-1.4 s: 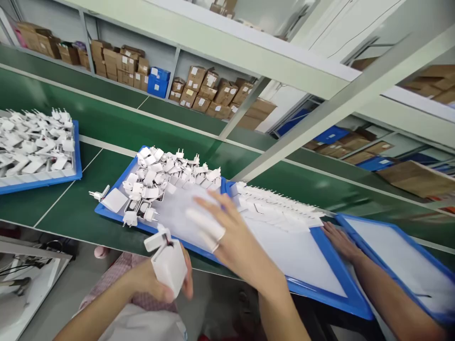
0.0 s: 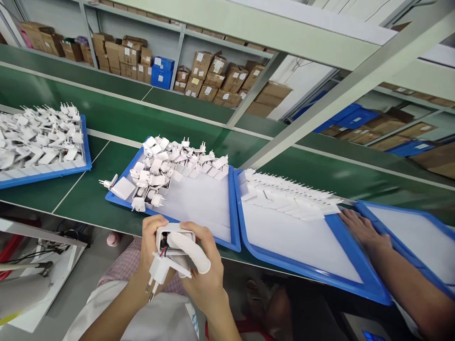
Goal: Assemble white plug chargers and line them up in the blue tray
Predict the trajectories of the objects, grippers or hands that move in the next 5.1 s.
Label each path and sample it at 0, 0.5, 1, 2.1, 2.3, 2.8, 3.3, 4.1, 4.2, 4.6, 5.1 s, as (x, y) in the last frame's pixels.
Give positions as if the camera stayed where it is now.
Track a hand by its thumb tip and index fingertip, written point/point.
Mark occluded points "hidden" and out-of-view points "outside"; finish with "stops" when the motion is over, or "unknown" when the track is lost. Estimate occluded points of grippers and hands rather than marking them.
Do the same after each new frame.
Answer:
white plug charger: (171, 251) (172, 245) (172, 239) (174, 232) (174, 238) (176, 241) (181, 236) (184, 224) (185, 223) (177, 220) (174, 223)
left hand: (171, 235)/(167, 224) (170, 232)/(167, 220) (176, 229)/(168, 216) (172, 233)/(175, 226) (179, 242)/(181, 233) (187, 250)/(183, 241) (184, 253)/(180, 229) (185, 229)/(184, 220) (190, 227)/(185, 219) (182, 220)/(180, 222) (178, 227)/(172, 223)
right hand: (179, 246)/(172, 234) (175, 240)/(173, 233) (177, 234)/(177, 225) (175, 239)/(183, 218) (183, 244)/(183, 225) (191, 256)/(189, 228) (188, 233)/(191, 233) (191, 224)/(195, 225) (194, 223)/(197, 226) (188, 215)/(190, 220) (172, 235)/(185, 220)

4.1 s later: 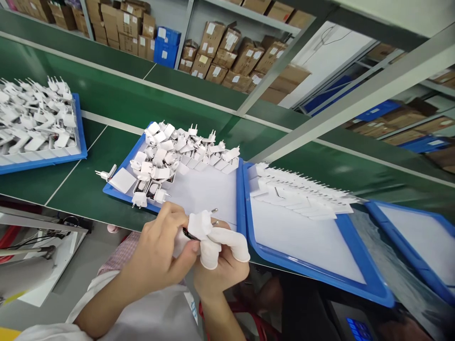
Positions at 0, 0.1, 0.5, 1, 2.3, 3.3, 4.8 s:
white plug charger: (193, 232) (195, 232) (185, 227) (181, 232) (187, 269) (165, 231) (167, 232)
left hand: (195, 238)/(193, 227) (201, 238)/(195, 227) (191, 229)/(189, 230) (187, 238)/(179, 232) (191, 296)/(182, 275) (161, 222)/(169, 224) (164, 219)/(169, 225)
right hand: (202, 233)/(207, 234) (205, 232)/(209, 235) (198, 220)/(200, 226) (179, 244)/(196, 231) (194, 303)/(197, 263) (172, 240)/(163, 229) (174, 228)/(175, 216)

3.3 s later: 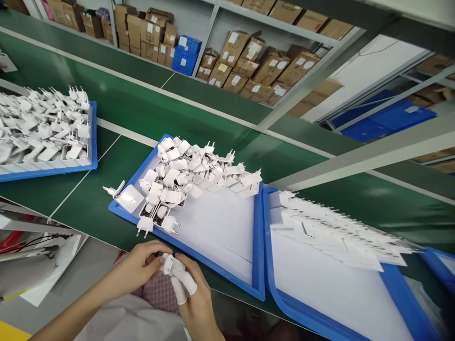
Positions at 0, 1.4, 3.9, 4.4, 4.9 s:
white plug charger: (169, 264) (172, 266) (397, 265) hidden hidden
right hand: (177, 277)/(168, 263) (180, 262)/(182, 244) (426, 263)/(415, 261) (285, 213)/(287, 197) (277, 223)/(290, 191)

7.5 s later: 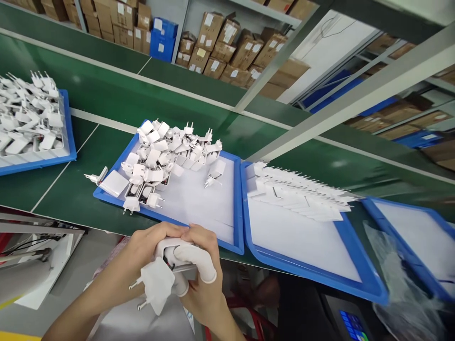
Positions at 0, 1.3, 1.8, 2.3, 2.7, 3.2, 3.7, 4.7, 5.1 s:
white plug charger: (167, 268) (170, 252) (173, 248) (177, 240) (172, 270) (176, 273) (177, 272) (168, 245) (157, 242)
left hand: (170, 268)/(188, 244) (170, 255)/(183, 238) (173, 251)/(181, 234) (175, 245)/(179, 239) (180, 286)/(173, 272) (177, 286)/(176, 272) (175, 287)/(176, 271) (163, 250)/(169, 249) (150, 233)/(159, 234)
right hand: (168, 261)/(177, 242) (174, 250)/(181, 238) (179, 243)/(184, 231) (186, 249)/(188, 242) (189, 287)/(187, 265) (191, 287)/(186, 257) (190, 293)/(184, 256) (170, 253)/(165, 236) (163, 249)/(157, 239)

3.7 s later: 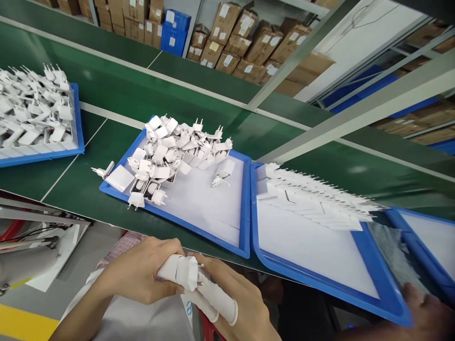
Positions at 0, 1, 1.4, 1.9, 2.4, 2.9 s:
white plug charger: (178, 271) (171, 243) (160, 239) stops
left hand: (176, 286)/(178, 270) (166, 247)/(171, 247) (153, 229)/(162, 232) (160, 229)/(163, 232) stops
right hand: (191, 293)/(187, 256) (173, 251)/(168, 234) (166, 246)/(160, 236) (167, 241)/(166, 232) (167, 234)/(168, 232) (165, 228)/(166, 232)

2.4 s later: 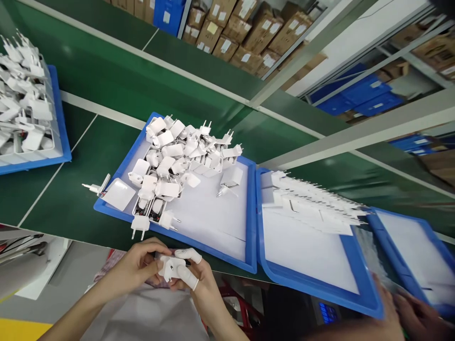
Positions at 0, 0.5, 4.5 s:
white plug charger: (230, 180) (230, 180) (221, 231)
left hand: (169, 259)/(176, 258) (167, 259)/(174, 258) (179, 287)/(171, 243)
right hand: (178, 264)/(176, 256) (176, 258)/(174, 256) (231, 239)/(227, 225)

